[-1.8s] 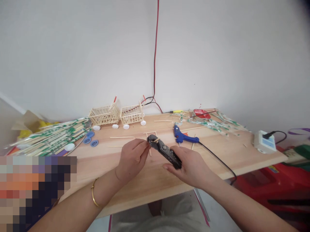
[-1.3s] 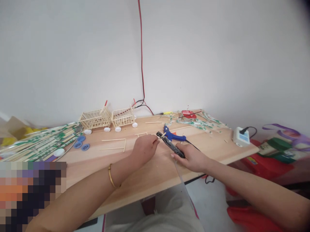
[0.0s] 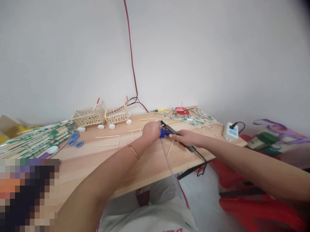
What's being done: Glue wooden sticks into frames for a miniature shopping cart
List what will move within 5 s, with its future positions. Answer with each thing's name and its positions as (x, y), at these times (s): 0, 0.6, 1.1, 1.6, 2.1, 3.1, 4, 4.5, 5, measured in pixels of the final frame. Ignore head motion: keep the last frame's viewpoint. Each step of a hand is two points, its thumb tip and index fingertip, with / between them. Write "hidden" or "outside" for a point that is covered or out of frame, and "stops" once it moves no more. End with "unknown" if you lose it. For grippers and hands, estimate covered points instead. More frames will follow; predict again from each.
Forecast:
black cutting pliers: (176, 135) (172, 132) (169, 127) (171, 127) (168, 133) (162, 136) (191, 131) (188, 132) (188, 132)
short wooden stick: (162, 126) hidden hidden (158, 123) (185, 157) (184, 157) (168, 150) (162, 148) (153, 140)
left hand: (161, 127)/(160, 129) (159, 127)/(158, 128) (157, 121)/(157, 123) (154, 123)/(155, 126) (189, 162)/(186, 166) (187, 158)/(187, 164) (144, 138)/(143, 143) (159, 148)/(159, 150) (151, 144)/(149, 147)
right hand: (169, 135)/(175, 143) (169, 133)/(176, 140) (166, 129)/(172, 137) (168, 130)/(174, 139) (167, 129)/(167, 143) (160, 135)/(168, 147) (186, 135)/(195, 130) (182, 139)/(182, 133) (182, 147)/(179, 147)

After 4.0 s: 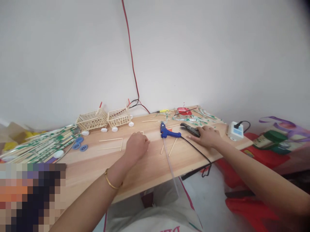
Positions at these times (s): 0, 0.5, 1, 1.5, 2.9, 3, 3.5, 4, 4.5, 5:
short wooden stick: (171, 152) (165, 149) (155, 142) (145, 136) (147, 136) (146, 137) (140, 133) (131, 128) (135, 130) (135, 130)
short wooden stick: hidden hidden (182, 138) (146, 133) (148, 134) (147, 136) (141, 133) (132, 128) (136, 130) (136, 130)
left hand: (146, 141)/(145, 145) (162, 150)/(162, 152) (153, 146)/(152, 150) (148, 140)/(147, 140) (148, 139)/(149, 140) (150, 141)/(150, 143) (143, 135)/(143, 138) (136, 131)/(137, 133) (139, 133)/(138, 134) (139, 133)/(139, 134)
right hand: (189, 136)/(197, 131) (185, 141)/(184, 134) (184, 149)/(182, 149) (144, 136)/(146, 137) (145, 137)/(146, 138) (146, 138)/(146, 140) (161, 114)/(160, 116) (158, 114)/(157, 115) (169, 115)/(168, 116) (161, 113)/(162, 111)

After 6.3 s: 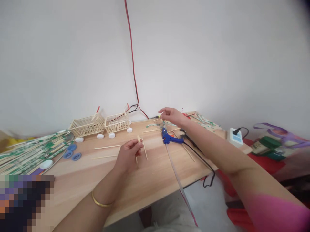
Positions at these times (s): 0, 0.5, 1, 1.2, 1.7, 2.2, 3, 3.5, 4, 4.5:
short wooden stick: (139, 140) (145, 145) (144, 144) (144, 145) (143, 144) (145, 146) (156, 157) (160, 159) (162, 163) (157, 152)
short wooden stick: (139, 140) (146, 146) (145, 145) (145, 145) (144, 144) (145, 146) (158, 156) (161, 159) (163, 163) (159, 152)
short wooden stick: (160, 116) (148, 148) (147, 147) (146, 147) (145, 145) (146, 147) (159, 156) (161, 159) (164, 164) (160, 152)
left hand: (143, 143)/(143, 142) (150, 149)/(151, 149) (148, 148)/(149, 149) (148, 148)/(149, 149) (148, 147)/(149, 149) (148, 148)/(148, 148) (160, 159)/(159, 149) (160, 166)/(160, 152) (161, 166)/(163, 152) (159, 160)/(156, 148)
right hand: (162, 117)/(159, 114) (146, 144)/(146, 142) (148, 155)/(144, 140) (147, 154)/(141, 142) (146, 156)/(141, 139) (148, 152)/(143, 142) (159, 158)/(159, 158) (160, 162)/(160, 163) (162, 165)/(163, 167) (160, 155)/(159, 151)

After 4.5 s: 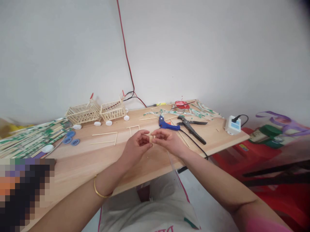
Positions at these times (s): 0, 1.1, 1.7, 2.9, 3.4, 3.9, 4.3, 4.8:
short wooden stick: (150, 138) (129, 132) (132, 135) (133, 134) hidden hidden hidden (145, 136)
left hand: (152, 144)/(150, 134) (127, 135)/(129, 134) (129, 136)/(132, 137) (130, 136)/(132, 138) (128, 134)/(129, 135) (126, 135)/(128, 136) (125, 135)/(128, 136) (149, 137)/(150, 137)
right hand: (153, 140)/(153, 137) (137, 133)/(137, 133) (137, 135)/(137, 135) (137, 134)/(137, 134) (153, 116)/(152, 119) (159, 103)/(157, 105) (154, 104)/(153, 104) (147, 133)/(150, 131)

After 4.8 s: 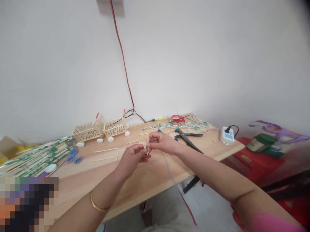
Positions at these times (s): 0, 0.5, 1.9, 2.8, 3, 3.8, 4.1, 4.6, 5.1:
short wooden stick: (146, 150) hidden (159, 152) (159, 157) (158, 158) (133, 142) (131, 141) (134, 145) (135, 146)
thin wooden stick piece: (148, 143) (161, 134) (162, 148) (160, 150) (160, 150) hidden hidden hidden hidden
left hand: (149, 150)/(150, 151) (152, 143)/(150, 146) (160, 155)/(158, 149) (162, 157)/(160, 161) (162, 156)/(160, 160) (135, 142)/(137, 142) (130, 143)/(132, 142) (133, 146)/(135, 146) (131, 146)/(133, 146)
right hand: (147, 146)/(149, 145) (159, 138)/(161, 139) (160, 153)/(162, 156) (160, 152)/(160, 154) (160, 151)/(161, 153) (155, 152)/(153, 150) (152, 142)/(154, 145) (137, 146)/(136, 146) (140, 147)/(138, 148)

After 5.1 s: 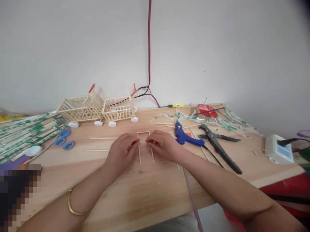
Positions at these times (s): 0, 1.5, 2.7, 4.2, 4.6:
short wooden stick: (143, 142) (144, 147) (145, 165) stops
left hand: (138, 143)/(140, 142) (139, 146)/(141, 148) (140, 168)/(140, 168) (140, 167)/(138, 168) (141, 169)/(141, 165)
right hand: (151, 144)/(147, 145) (151, 147)/(148, 146) (151, 165)/(150, 167) (160, 159)/(153, 157) (199, 143)/(193, 138)

